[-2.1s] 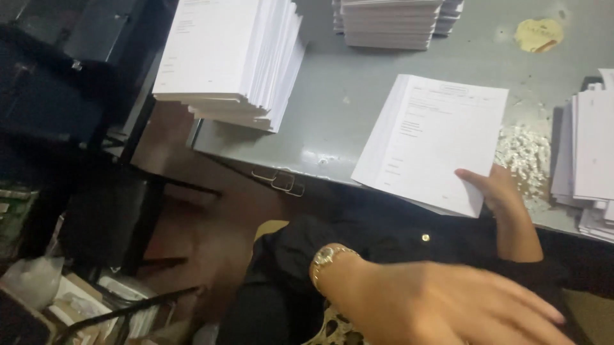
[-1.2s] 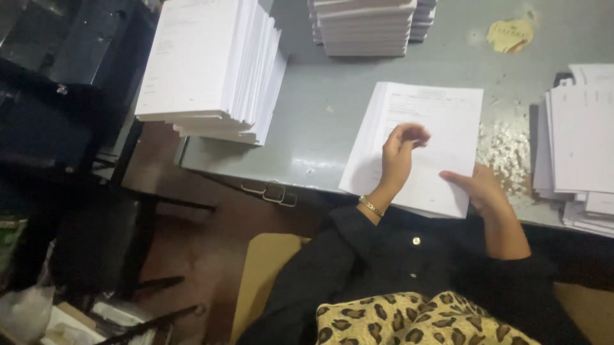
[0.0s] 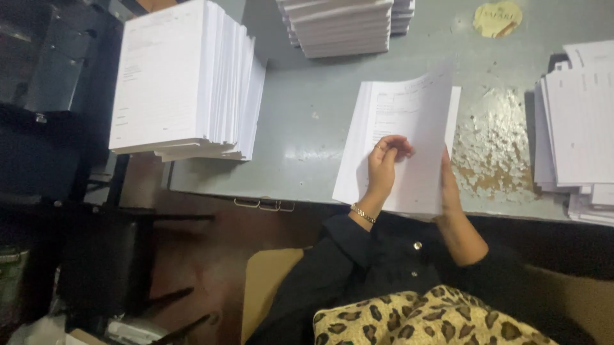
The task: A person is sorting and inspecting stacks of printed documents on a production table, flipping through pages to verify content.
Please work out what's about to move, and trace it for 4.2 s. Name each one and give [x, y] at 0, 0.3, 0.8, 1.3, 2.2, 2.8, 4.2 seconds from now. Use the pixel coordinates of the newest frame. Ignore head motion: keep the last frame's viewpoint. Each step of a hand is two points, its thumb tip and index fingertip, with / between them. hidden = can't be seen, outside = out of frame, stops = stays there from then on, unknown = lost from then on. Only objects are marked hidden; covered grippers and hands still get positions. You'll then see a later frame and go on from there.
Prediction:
sheaf of printed forms: [420, 144] [409, 139] stops
left hand: [394, 151]/[404, 141] [380, 140]/[402, 135] [396, 144]/[407, 139] [388, 145]/[400, 132] [388, 147]/[398, 135] [396, 144]/[402, 132] [398, 145]/[402, 133]
right hand: [440, 150]/[427, 138] [406, 174]/[428, 135] stops

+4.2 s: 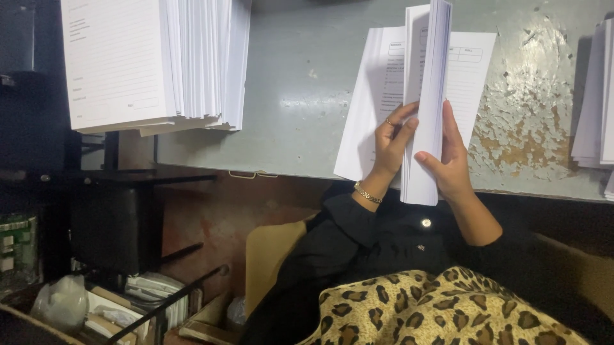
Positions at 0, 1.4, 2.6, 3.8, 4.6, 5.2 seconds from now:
left hand: [413, 118]/[419, 101] [411, 115]/[410, 90] [417, 117]/[417, 94] stops

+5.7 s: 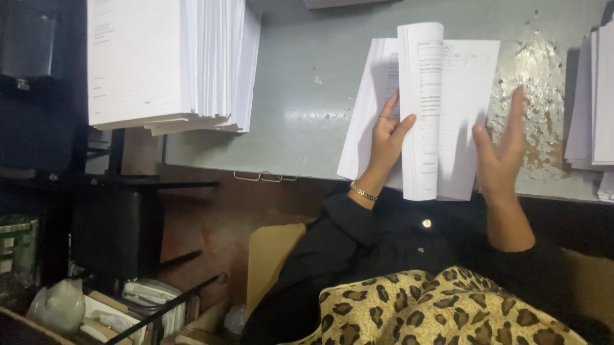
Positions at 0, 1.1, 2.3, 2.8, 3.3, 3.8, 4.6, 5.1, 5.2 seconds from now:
left hand: [413, 119]/[397, 92] [413, 117]/[421, 105] [409, 117]/[416, 101] [413, 117]/[419, 100] [409, 116]/[418, 100] [413, 117]/[418, 98] [414, 118]/[418, 101] [410, 114]/[414, 94] [410, 117]/[416, 99]
right hand: [477, 124]/[521, 91] [404, 148]/[448, 93] stops

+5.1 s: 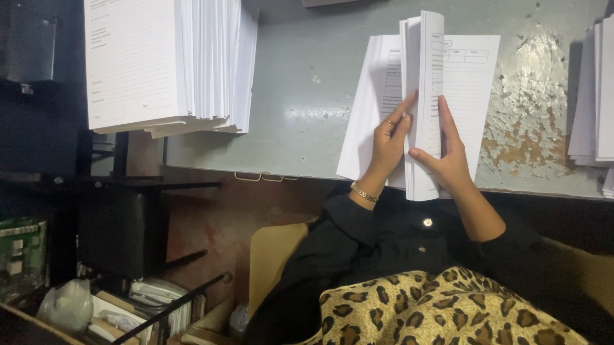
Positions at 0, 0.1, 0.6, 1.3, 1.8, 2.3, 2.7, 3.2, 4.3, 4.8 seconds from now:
sheaf of printed forms: [424, 106] [424, 106] [424, 107] [423, 108] [421, 107] [421, 108] [421, 107] [420, 109] [436, 117] [423, 123]
left hand: [409, 113]/[413, 92] [409, 115]/[416, 97] [414, 115]/[416, 97] [413, 115]/[414, 95] [407, 114]/[407, 87] [412, 116]/[415, 95] [413, 115]/[416, 95] [415, 117]/[414, 95] [396, 111]/[417, 94] [380, 219]/[397, 252]
right hand: [406, 149]/[444, 93] [404, 149]/[443, 92] [405, 149]/[444, 93] [406, 149]/[441, 94] [407, 149]/[443, 94] [406, 149]/[442, 94] [407, 149]/[442, 94] [406, 150]/[441, 95] [499, 130]/[450, 110] [459, 157]/[457, 118]

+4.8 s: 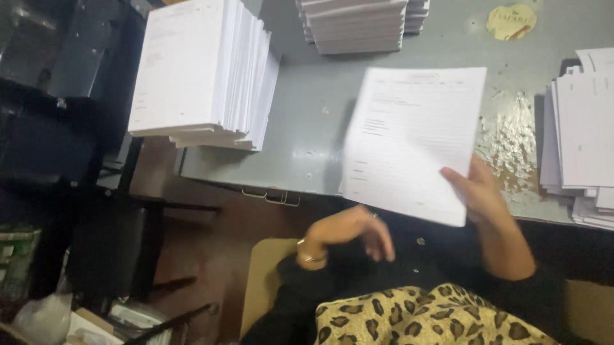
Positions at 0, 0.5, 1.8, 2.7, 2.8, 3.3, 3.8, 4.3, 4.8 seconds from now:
sheaf of printed forms: [414, 144] [297, 198] [285, 129] [555, 149] [581, 153] [597, 143] [611, 135] stops
sheaf of printed forms: [429, 137] [429, 137] [429, 137] [429, 137] [429, 137] [429, 137] [429, 137] [429, 137] [413, 142]
left hand: [376, 218]/[389, 253] [287, 234]/[264, 230] [266, 183]/[264, 187] [446, 227]/[437, 209] [460, 242]/[456, 223] [412, 223]/[429, 220] [375, 195]/[387, 187] [399, 137]/[409, 132] [402, 140]/[412, 137]
right hand: [443, 172]/[442, 143] [320, 221]/[333, 193] [328, 136]/[333, 124] [600, 198]/outside outside unknown

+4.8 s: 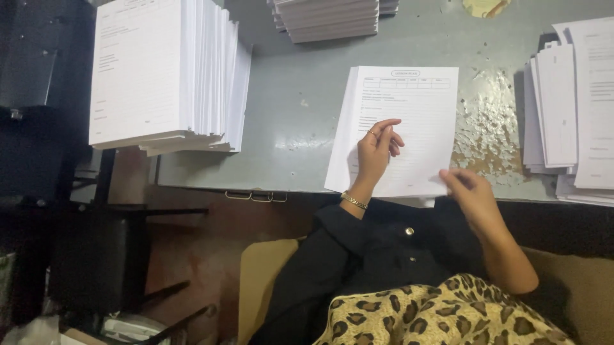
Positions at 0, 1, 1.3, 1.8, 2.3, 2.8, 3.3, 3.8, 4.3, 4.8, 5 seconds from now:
sheaf of printed forms: [403, 132] [388, 118] stops
left hand: [389, 127]/[399, 123] [366, 131]/[393, 119] [379, 127]/[395, 118] [380, 132]/[383, 114] [385, 131]/[391, 118] [377, 131]/[378, 109] [388, 133]/[391, 119] [379, 129]/[378, 106] [386, 131]/[388, 112] stops
right hand: [443, 169]/[445, 168] [378, 169]/[406, 120] [379, 167]/[407, 119] [384, 166]/[409, 119] [384, 165]/[409, 118] stops

